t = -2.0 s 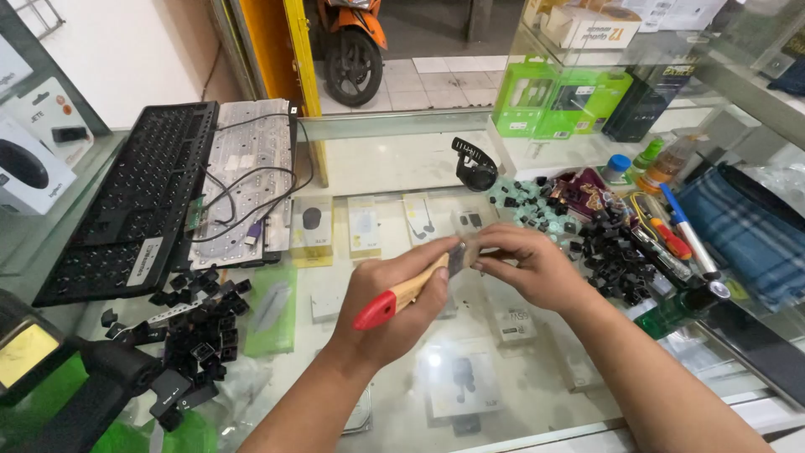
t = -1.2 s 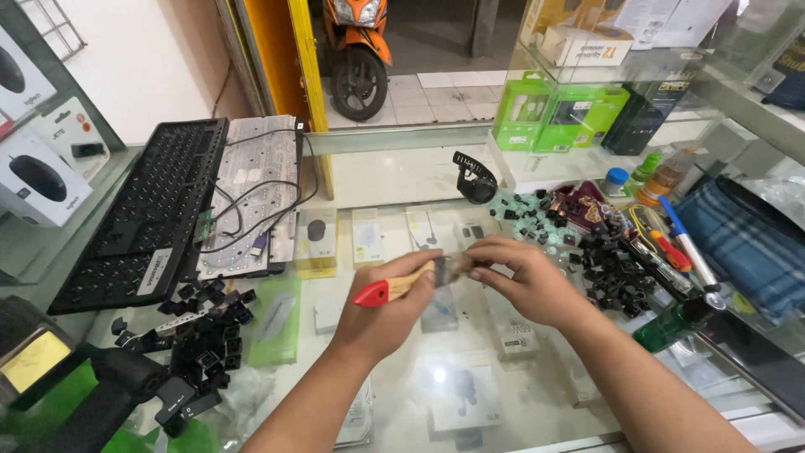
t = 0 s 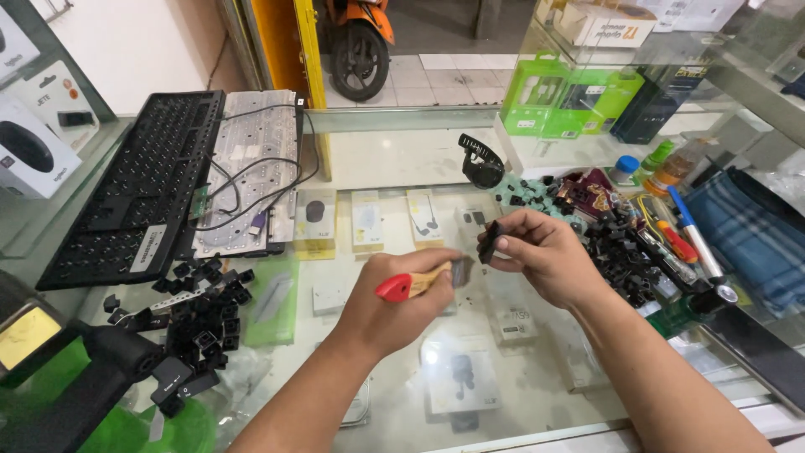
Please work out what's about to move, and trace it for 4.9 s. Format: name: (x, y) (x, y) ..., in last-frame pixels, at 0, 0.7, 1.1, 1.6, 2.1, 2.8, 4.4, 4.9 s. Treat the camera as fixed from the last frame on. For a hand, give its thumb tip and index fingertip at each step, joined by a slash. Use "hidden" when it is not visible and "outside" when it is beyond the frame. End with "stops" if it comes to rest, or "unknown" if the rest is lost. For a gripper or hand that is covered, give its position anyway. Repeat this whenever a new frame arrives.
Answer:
wooden paintbrush with red tip: (423, 279) (430, 291) (414, 266) (431, 283) (441, 286) (434, 289) (436, 288) (446, 255)
long black keycap: (488, 242) (484, 249) (486, 247) (493, 239) (489, 244) (491, 252) (494, 259) (497, 258)
left hand: (443, 278)/(463, 261) (454, 275)/(474, 241) (427, 258)/(437, 222) (451, 273)/(469, 242) (465, 276)/(480, 243) (455, 278)/(470, 256) (459, 279)/(473, 243) (450, 260)/(463, 234)
right hand: (495, 242)/(491, 230) (495, 245)/(484, 230) (493, 244)/(477, 220) (500, 229)/(481, 213) (499, 237)/(472, 215) (498, 244)/(484, 198) (501, 247)/(480, 237) (503, 248)/(478, 232)

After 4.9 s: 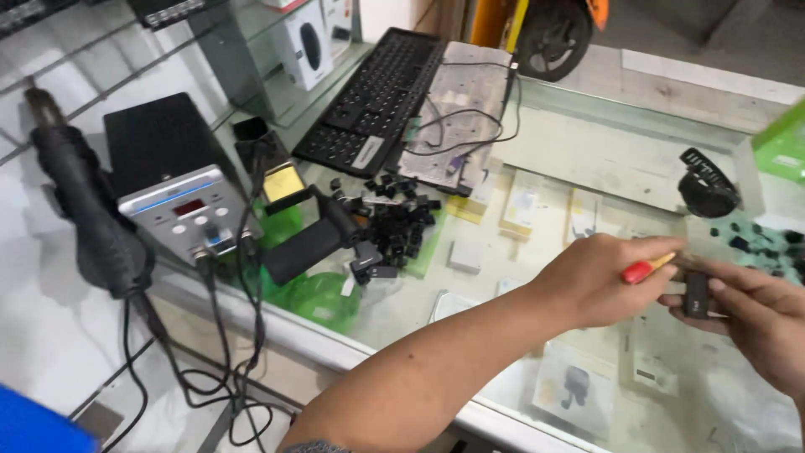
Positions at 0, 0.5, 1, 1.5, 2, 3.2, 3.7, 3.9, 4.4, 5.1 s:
wooden paintbrush with red tip: (655, 263) (640, 279) (628, 292) (616, 263) (625, 273) (648, 280) (647, 279) (651, 284) (652, 283) (626, 244)
long black keycap: (696, 293) (474, 195) hidden hidden hidden hidden hidden hidden hidden hidden
left hand: (665, 269)/(683, 250) (646, 293)/(651, 292) (622, 295)/(627, 304) (621, 269)/(636, 256) (628, 274)/(646, 262) (673, 283)/(707, 265) (680, 274)/(716, 265) (689, 280)/(726, 265) (698, 279)/(734, 261) (662, 235)/(687, 218)
right hand: (712, 287)/(683, 258) (501, 183)/(486, 152) (552, 178)/(518, 143) outside outside (702, 266)/(693, 247) (705, 271)/(695, 251) (702, 272)/(694, 252) (713, 267)/(702, 244) (690, 278)/(702, 240)

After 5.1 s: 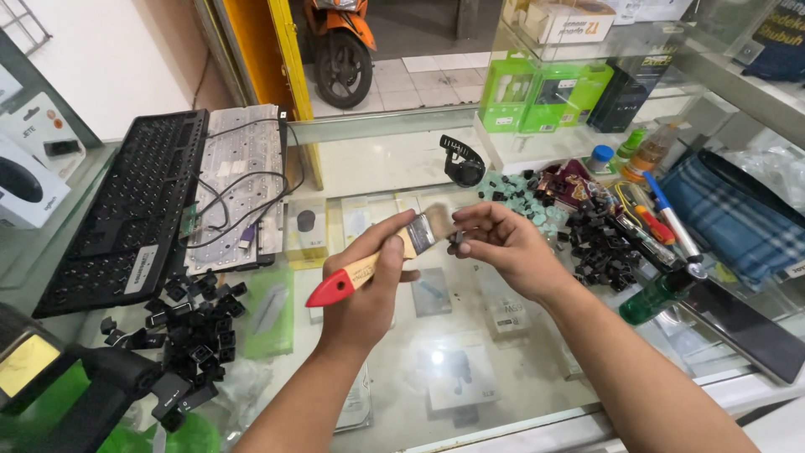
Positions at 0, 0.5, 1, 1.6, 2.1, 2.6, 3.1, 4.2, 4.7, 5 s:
wooden paintbrush with red tip: (377, 260) (381, 264) (384, 263) (384, 257) (388, 262) (381, 260) (398, 267) (396, 273) (394, 257) (408, 243)
small black keycap: (458, 239) (459, 237) (454, 247) (458, 242) (449, 243) (454, 233) (464, 242) (460, 245) (460, 244) (363, 274)
left hand: (395, 243)/(412, 217) (401, 249)/(415, 223) (404, 251)/(419, 227) (406, 238)/(420, 223) (413, 250)/(426, 233) (398, 248)/(411, 228) (417, 259)/(432, 240) (420, 258)/(440, 246) (406, 254)/(424, 233) (407, 246)/(417, 210)
right hand: (462, 249)/(456, 214) (464, 244)/(458, 217) (460, 259)/(461, 193) (461, 252)/(462, 187) (457, 250)/(446, 231) (461, 236)/(453, 221) (470, 243)/(478, 177) (465, 254)/(458, 203) (471, 252)/(460, 191) unknown

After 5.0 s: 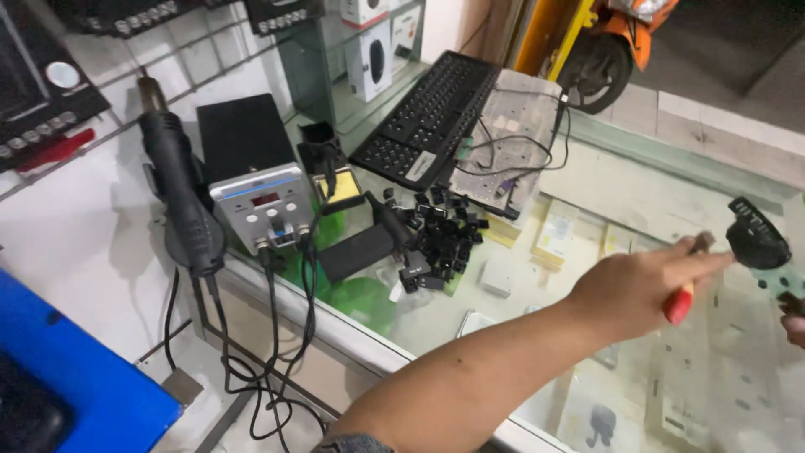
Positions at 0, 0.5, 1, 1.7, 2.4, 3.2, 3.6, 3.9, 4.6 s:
wooden paintbrush with red tip: (688, 282) (671, 311) (657, 291) (658, 294) (658, 294) (617, 278) (650, 302) (630, 290) (653, 296)
small black keycap: (613, 281) (421, 219) hidden hidden hidden hidden hidden hidden hidden
small black keycap: hidden hidden hidden hidden (709, 312) (695, 317) (706, 330) (698, 321) (706, 320)
left hand: (686, 284)/(726, 258) (662, 327)/(682, 307) (641, 299)/(695, 276) (672, 298)/(696, 290) (700, 299)/(722, 283) (658, 292)/(669, 274) (686, 306)/(702, 293) (666, 296)/(676, 283) (689, 307)/(713, 290)

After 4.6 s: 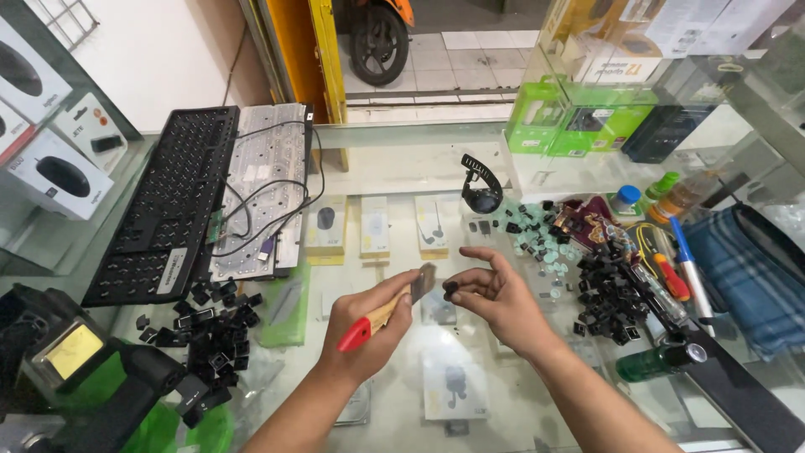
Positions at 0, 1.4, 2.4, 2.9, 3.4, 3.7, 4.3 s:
wooden paintbrush with red tip: (384, 312) (404, 338) (409, 336) (424, 321) (438, 297) (418, 299) (410, 304)
small black keycap: (450, 288) (453, 286) (464, 277) (484, 271) (259, 373) (181, 338) hidden
left hand: (411, 307)/(423, 282) (411, 322)/(434, 299) (425, 320)/(439, 289) (434, 312)/(440, 281) (433, 290)/(436, 260) (419, 293)/(431, 275) (401, 306)/(430, 278)
right hand: (454, 298)/(458, 260) (461, 294)/(467, 260) (469, 286)/(468, 270) (488, 272)/(487, 260) (270, 377)/(254, 371) (208, 339)/(183, 337) (540, 313)/(540, 285)

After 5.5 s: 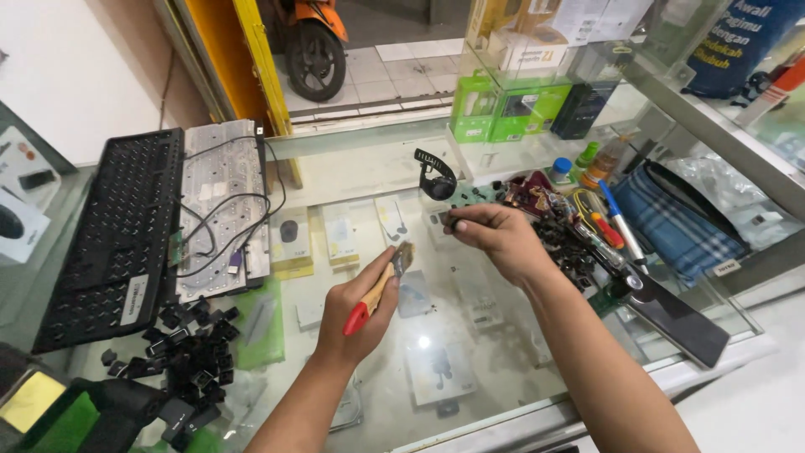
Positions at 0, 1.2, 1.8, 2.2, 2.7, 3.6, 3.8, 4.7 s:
wooden paintbrush with red tip: (375, 292) (386, 304) (371, 299) (364, 294) (378, 304) (364, 302) (360, 294) (405, 297)
small black keycap: (450, 223) (422, 255) (424, 262) (420, 265) (423, 266) (428, 266) (423, 266) hidden
left hand: (390, 282)/(392, 248) (404, 289)/(409, 263) (395, 282)/(400, 261) (388, 279)/(395, 261) (395, 281)/(400, 261) (381, 279)/(389, 256) (378, 275)/(382, 250) (400, 283)/(407, 255)
right hand: (457, 226)/(453, 211) (428, 260)/(428, 252) (430, 263)/(426, 250) (425, 267)/(429, 260) (428, 266)/(416, 252) (429, 262)/(406, 259) (430, 261)/(408, 261) (449, 242)/(437, 246)

